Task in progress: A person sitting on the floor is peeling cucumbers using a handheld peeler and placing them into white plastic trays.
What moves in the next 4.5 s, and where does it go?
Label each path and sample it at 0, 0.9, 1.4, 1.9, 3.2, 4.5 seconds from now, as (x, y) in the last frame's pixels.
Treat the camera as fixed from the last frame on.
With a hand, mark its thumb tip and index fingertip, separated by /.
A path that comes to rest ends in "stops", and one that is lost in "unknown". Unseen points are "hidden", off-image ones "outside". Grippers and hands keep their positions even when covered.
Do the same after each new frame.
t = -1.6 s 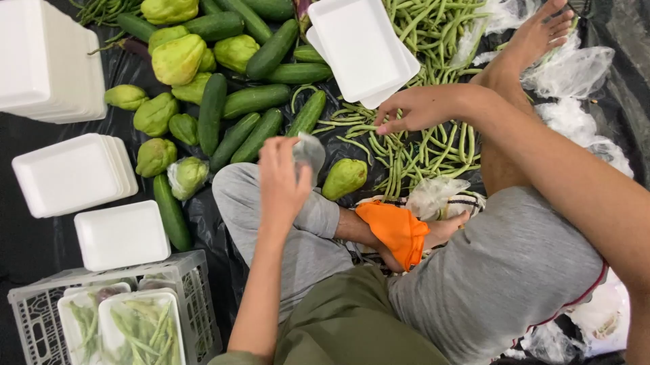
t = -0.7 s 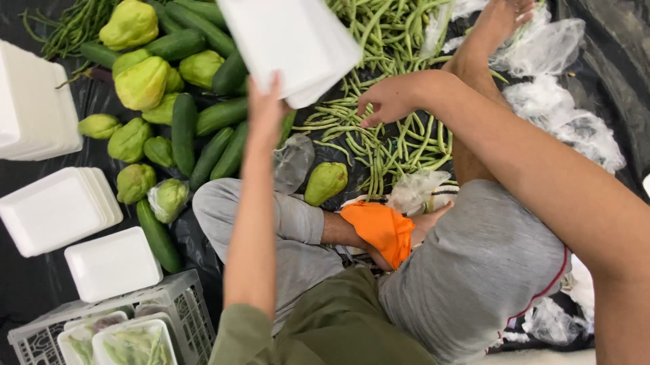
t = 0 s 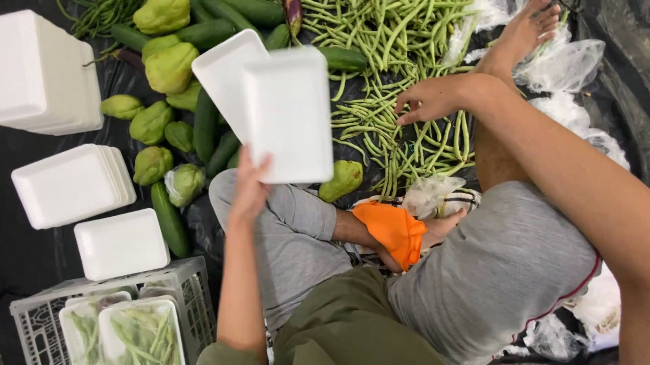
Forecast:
white foam tray: (287, 116) (320, 140) (332, 156) (345, 169) (348, 182) (349, 190)
orange cloth: (393, 231) (393, 230) (373, 235) (335, 186) (341, 187) (351, 189)
left hand: (271, 155)/(253, 137) (301, 184)/(302, 169) (309, 201)/(312, 169) (318, 205)/(323, 177) (325, 187)/(325, 172) (325, 183)/(326, 171)
right hand: (398, 120)/(400, 114) (382, 250)/(355, 226) (372, 216)/(377, 205) (319, 192)/(318, 170) (324, 164)/(329, 154) (333, 167)/(340, 161)

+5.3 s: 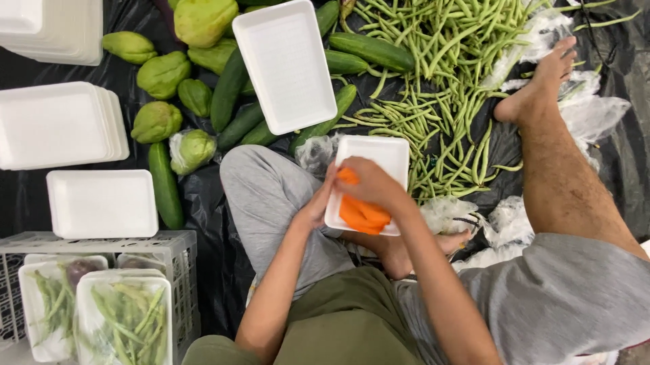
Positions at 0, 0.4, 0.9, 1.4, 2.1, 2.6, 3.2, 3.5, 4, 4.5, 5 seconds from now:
white foam tray: (368, 185) (376, 190) (373, 188) (376, 181) (363, 193) (377, 196) (376, 196) (378, 193) (375, 193) (380, 193) (382, 197)
orange cloth: (362, 206) (391, 189) (369, 206) (390, 182) (363, 204) (386, 191) (386, 197) (378, 214) (373, 215) (389, 193) (399, 194)
left hand: (331, 171)/(334, 164) (348, 177)/(345, 160) (341, 172)/(341, 158) (348, 181)/(344, 162) (317, 162)/(352, 171) (353, 195)/(357, 182) (344, 195)/(353, 166) (344, 207)/(356, 174) (341, 211)/(350, 180) (349, 211)/(358, 175) (351, 212)/(363, 175)
right hand: (337, 184)/(341, 173) (382, 161)/(391, 150) (350, 183)/(352, 175) (379, 156)/(386, 151) (339, 173)/(340, 163) (374, 153)/(376, 143) (364, 167)/(370, 161) (351, 183)/(356, 176) (350, 196)/(355, 177) (372, 167)/(379, 155) (389, 162)/(392, 153)

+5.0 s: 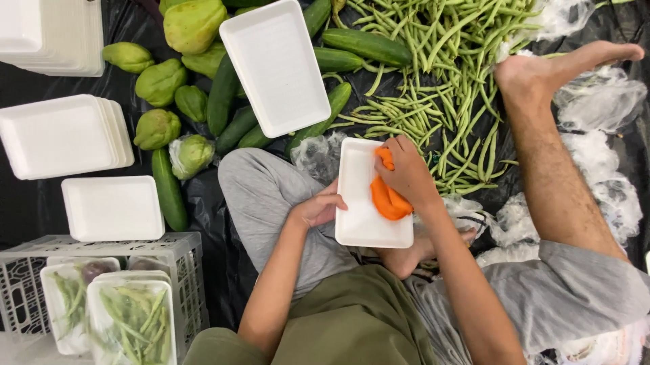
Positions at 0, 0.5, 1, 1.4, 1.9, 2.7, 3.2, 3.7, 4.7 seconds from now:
orange cloth: (390, 191) (387, 210) (375, 209) (368, 217) (377, 209) (374, 217) (373, 222) (388, 204) (405, 245)
right hand: (378, 158)/(381, 148) (371, 190)/(375, 168) (355, 190)/(359, 172) (339, 200)/(339, 183) (351, 193)/(352, 170) (361, 220)/(349, 190) (349, 215)/(344, 195) (371, 183)/(369, 164) (387, 207)/(388, 198)

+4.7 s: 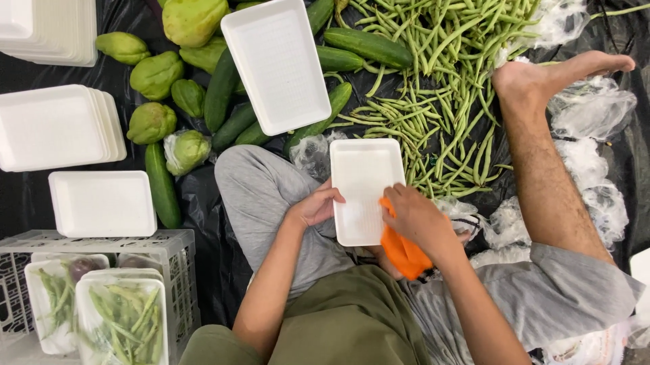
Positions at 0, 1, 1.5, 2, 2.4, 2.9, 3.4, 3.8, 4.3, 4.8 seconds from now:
orange cloth: (404, 246) (367, 261) (354, 211) (349, 182) (360, 235) (392, 251) (393, 187) (359, 191) (386, 187) (389, 243)
left hand: (341, 201)/(348, 169) (340, 188)/(342, 164) (334, 169)/(357, 176) (331, 170)/(355, 173) (331, 167)/(358, 177) (344, 180)/(337, 162) (345, 185)/(341, 161) (344, 184)/(342, 159) stops
right hand: (387, 209)/(388, 200) (336, 234)/(334, 222) (339, 182)/(342, 170) (339, 145)/(344, 139) (337, 208)/(337, 203) (372, 219)/(375, 209) (389, 150)/(393, 143) (343, 153)/(351, 143) (373, 155)/(379, 144) (378, 202)/(384, 198)

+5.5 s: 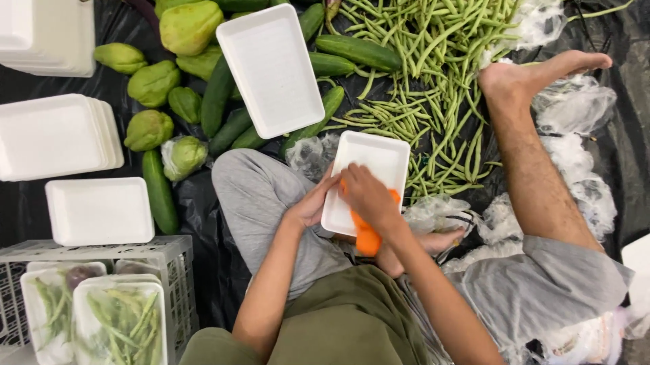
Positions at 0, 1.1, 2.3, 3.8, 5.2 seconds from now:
white foam tray: (366, 186) (366, 191) (374, 190) (378, 191) (378, 215)
orange cloth: (368, 225) (396, 211) (390, 196) (364, 214) (411, 242)
left hand: (336, 176)/(336, 161) (340, 181)/(339, 161) (343, 181)/(347, 159) (341, 181)/(345, 158) (363, 201)/(362, 178)
right hand: (340, 187)/(345, 180) (384, 175)/(392, 171) (383, 183)/(383, 157) (352, 237)/(338, 214) (468, 192)/(422, 168)

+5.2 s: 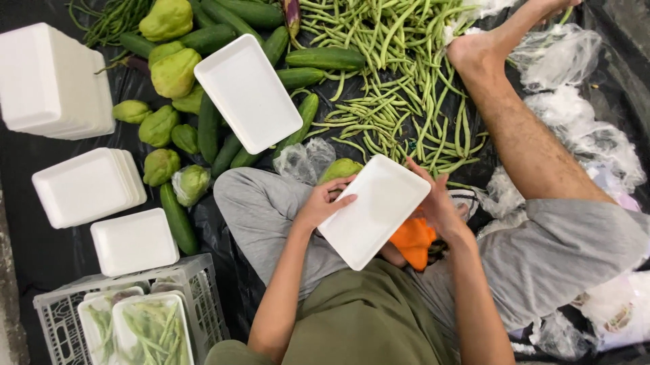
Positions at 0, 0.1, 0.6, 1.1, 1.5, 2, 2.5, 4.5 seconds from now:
white foam tray: (374, 211) (373, 209) (403, 181) (412, 146) (400, 147) (368, 151) (371, 151) (357, 142)
green chayote: (339, 174) (339, 174) (341, 176) (347, 180) (306, 213) (292, 251) (311, 215) (341, 249)
crumpled clear plastic wrap: (304, 162) (304, 162) (304, 162) (304, 162) (288, 176) (290, 197) (308, 169) (308, 169)
left hand: (356, 200)/(354, 179) (350, 194)/(349, 176) (341, 179)/(339, 160) (359, 195)/(337, 165) (326, 230)/(292, 200) (294, 273)/(289, 235) (323, 239)/(323, 225) (324, 150)/(320, 149)
right hand: (447, 172)/(409, 159) (413, 190)/(410, 167) (451, 174)/(458, 155) (448, 171)/(465, 154) (435, 175)/(451, 156) (408, 183)/(412, 162) (411, 177)/(414, 162) (414, 109)/(417, 102)

